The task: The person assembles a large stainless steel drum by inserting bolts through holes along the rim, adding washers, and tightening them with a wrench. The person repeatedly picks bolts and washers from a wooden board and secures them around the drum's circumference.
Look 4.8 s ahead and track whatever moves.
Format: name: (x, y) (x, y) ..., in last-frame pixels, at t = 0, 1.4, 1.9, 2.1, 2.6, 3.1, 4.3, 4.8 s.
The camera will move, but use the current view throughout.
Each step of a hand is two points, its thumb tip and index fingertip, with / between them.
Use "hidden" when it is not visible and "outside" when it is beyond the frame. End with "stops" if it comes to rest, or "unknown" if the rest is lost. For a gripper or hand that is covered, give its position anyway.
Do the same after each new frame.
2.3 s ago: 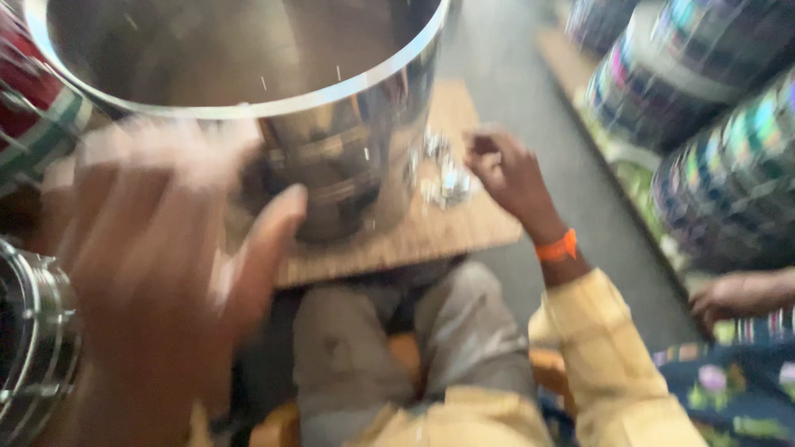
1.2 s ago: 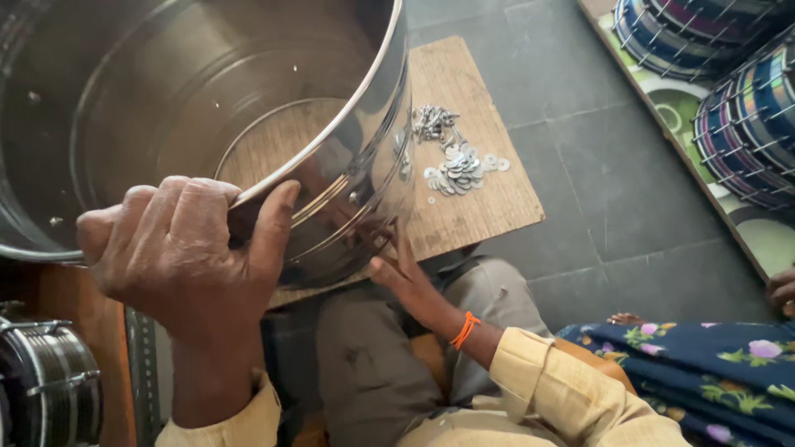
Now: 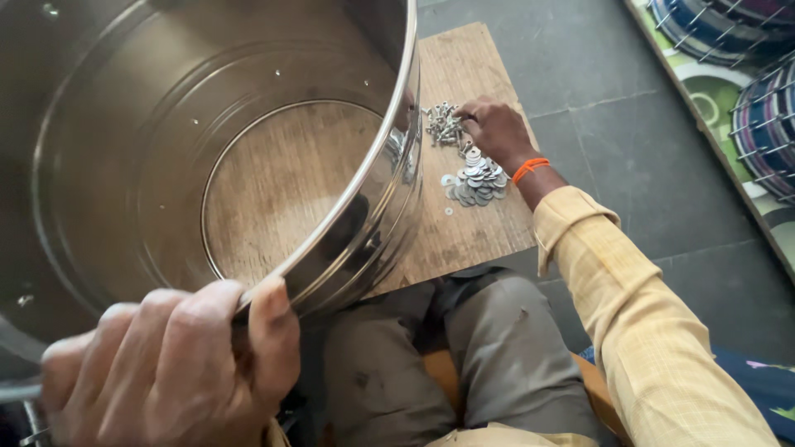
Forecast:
large stainless steel drum shell: (211, 161) (85, 375) (86, 424) (134, 411) stops
steel eye bolt: (457, 117) (391, 256) (359, 246) (377, 267) (403, 347) (393, 346) (384, 329) hidden
left hand: (260, 283)/(227, 310) (268, 312)/(230, 330) (226, 319)/(184, 331) (304, 361)/(286, 354) (382, 362)/(396, 330) (390, 352)/(388, 339) (366, 349)/(368, 340) (144, 413)/(152, 406)
right hand: (463, 125)/(456, 118) (376, 251)/(389, 236) (340, 251)/(358, 234) (360, 277)/(360, 266) (402, 373)/(370, 357) (408, 344)/(402, 340) (392, 333)/(385, 332) (405, 300)/(391, 287)

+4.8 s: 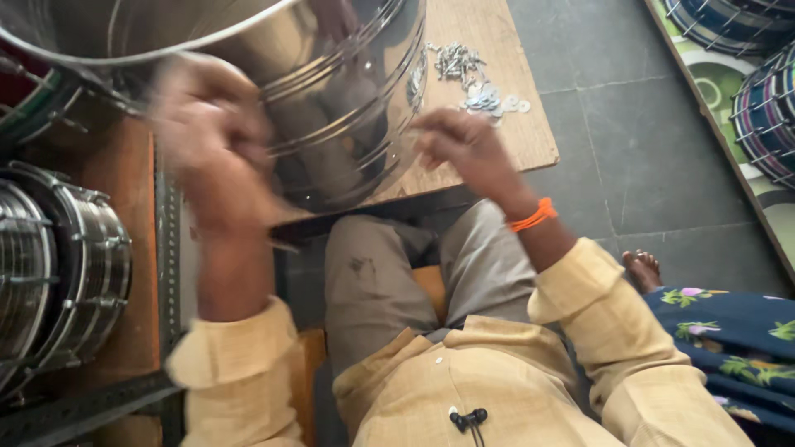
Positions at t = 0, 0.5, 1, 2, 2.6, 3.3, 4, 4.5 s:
large stainless steel drum shell: (248, 68) (309, 30) outside outside stops
steel eye bolt: hidden hidden hidden (443, 73) (443, 128) (444, 103) (460, 103) (457, 65)
flat steel washer: hidden hidden (516, 99) hidden (416, 111) (434, 103) (455, 94) (448, 58)
left hand: (225, 113)/(235, 97) (263, 49)/(226, 29) outside/(262, 21) (403, 79)/(422, 90) (406, 108)/(410, 116) (428, 111)/(435, 86) (453, 93)/(459, 79) (385, 93)/(401, 82)
right hand: (424, 141)/(413, 131) (415, 90)/(410, 82) (522, 91)/(520, 78) (419, 83)/(419, 69) (452, 136)/(454, 107) (451, 111)/(455, 80) (463, 110)/(470, 66) (462, 78)/(463, 63)

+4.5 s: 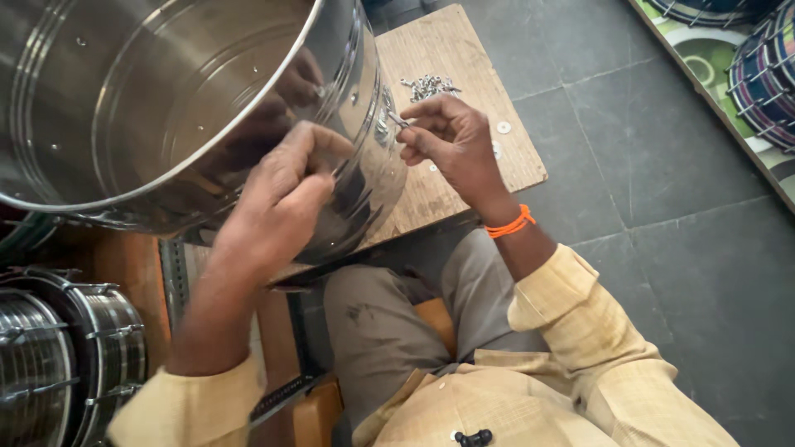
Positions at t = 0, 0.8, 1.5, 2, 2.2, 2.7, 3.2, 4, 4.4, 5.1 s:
large stainless steel drum shell: (193, 112) (193, 112) (187, 97) (183, 95) (180, 92) (187, 94) (172, 139) (197, 170) (192, 196) (205, 216)
steel eye bolt: (399, 120) (366, 105) (361, 101) (360, 108) (359, 110) (363, 114) (385, 188) (381, 186) (376, 179) (375, 191)
flat steel washer: (389, 117) (356, 104) (353, 101) (352, 108) (352, 110) (355, 114) (377, 187) (373, 184) (367, 179) (367, 191)
left hand: (323, 178)/(340, 160) (159, 51)/outside (309, 100)/(316, 79) (319, 112)/(345, 103) (319, 114)/(347, 104) (337, 116)/(354, 110) (377, 199)/(372, 176) (354, 189)/(363, 178) (350, 180)/(365, 168) (350, 187)/(361, 174)
right hand: (407, 132)/(405, 117) (363, 111)/(372, 80) (364, 113)/(366, 100) (364, 118)/(366, 106) (364, 118)/(367, 104) (365, 122)/(367, 109) (386, 198)/(393, 185) (381, 199)/(389, 185) (378, 205)/(392, 176) (381, 204)/(394, 187)

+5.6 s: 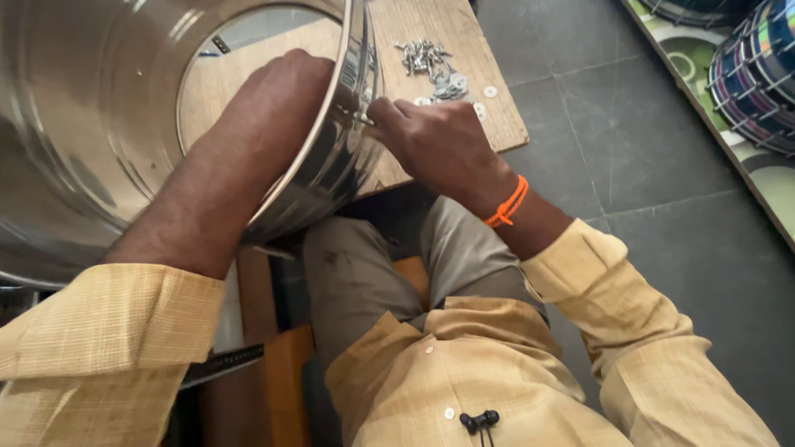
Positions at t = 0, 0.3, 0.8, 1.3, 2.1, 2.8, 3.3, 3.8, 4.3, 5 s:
large stainless steel drum shell: (180, 124) (182, 136) (187, 133) (181, 133) (230, 42) (176, 48) (182, 66) (180, 89) (175, 93) (196, 96)
steel eye bolt: (364, 119) (371, 124) (370, 119) (367, 120) (378, 108) (359, 115) (343, 121) (341, 132) (363, 121) (359, 133)
left hand: (341, 114)/(349, 100) (342, 126)/(346, 111) (326, 106)/(335, 103) (322, 53)/(312, 51) (366, 107)/(366, 94) (345, 164)/(340, 146) (336, 208)/(325, 212) (335, 127)/(340, 109) (350, 125)/(346, 107) (351, 124)/(358, 131)
right hand: (368, 137)/(388, 120) (372, 136)/(381, 132) (369, 120)/(381, 149) (367, 122)/(374, 145) (358, 144)/(383, 80) (363, 143)/(364, 101) (352, 126)/(350, 113) (347, 127)/(348, 124) (367, 127)/(378, 119) (362, 128)/(377, 152)

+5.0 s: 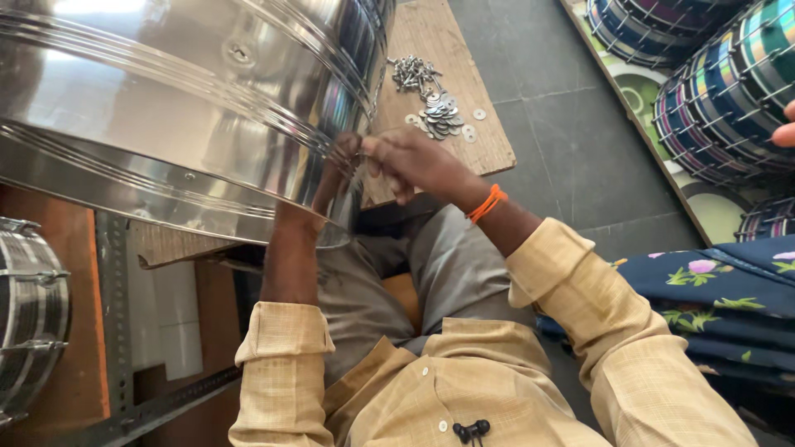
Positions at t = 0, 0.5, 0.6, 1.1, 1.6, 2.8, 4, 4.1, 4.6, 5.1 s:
large stainless steel drum shell: (193, 106) (189, 112) (188, 105) (188, 121) (189, 118) (180, 102) (202, 109) (201, 110) (198, 103) (202, 92)
steel eye bolt: (361, 151) (376, 155) (378, 150) (377, 161) (381, 156) (372, 151) (384, 152) (382, 154) (385, 146) (366, 138)
left hand: (351, 141)/(356, 148) (362, 137)/(371, 141) (348, 151)/(357, 145) (350, 174)/(355, 139) (364, 154)/(359, 176) (344, 166)/(341, 136) (359, 157)/(374, 150) (374, 161)/(386, 161) (356, 161)/(359, 141) (346, 190)/(339, 156)
right hand: (366, 147)/(377, 171) (377, 146)/(385, 169) (375, 138)/(380, 158) (382, 157)/(389, 171) (384, 156)/(392, 171) (376, 153)/(385, 169) (394, 160)/(405, 163) (390, 152)/(402, 178) (393, 158)/(406, 149) (377, 147)/(383, 135)

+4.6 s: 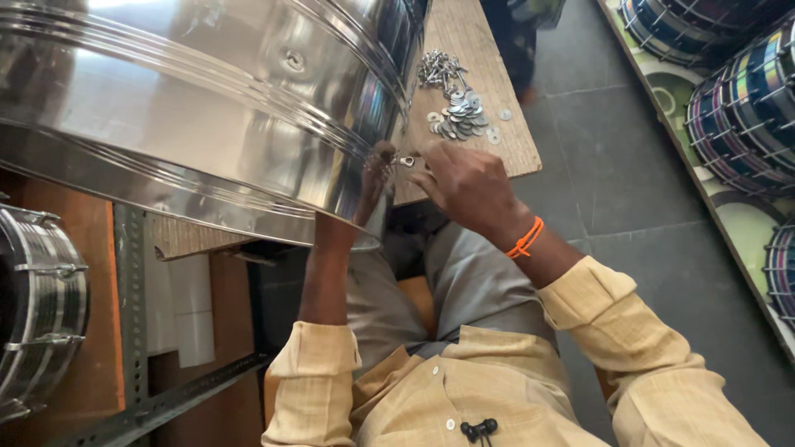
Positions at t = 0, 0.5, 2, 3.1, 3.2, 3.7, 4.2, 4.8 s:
large stainless steel drum shell: (211, 106) (214, 96) (202, 116) (229, 77) (224, 76) (199, 102) (229, 109) (237, 103)
steel eye bolt: (405, 161) (385, 152) (388, 151) (206, 16) stops
left hand: (370, 170)/(374, 149) (358, 199)/(353, 165) (379, 214)/(372, 147) (310, 159)/(273, 143) (313, 160)/(271, 143) (362, 202)/(345, 177) (379, 252)/(338, 217) (340, 250)/(310, 222)
right hand: (410, 170)/(423, 160) (395, 159)/(401, 147) (396, 144)/(407, 172) (498, 199)/(495, 196) (498, 199)/(496, 196) (502, 185)/(500, 179) (498, 83)/(497, 77) (481, 60)/(475, 50)

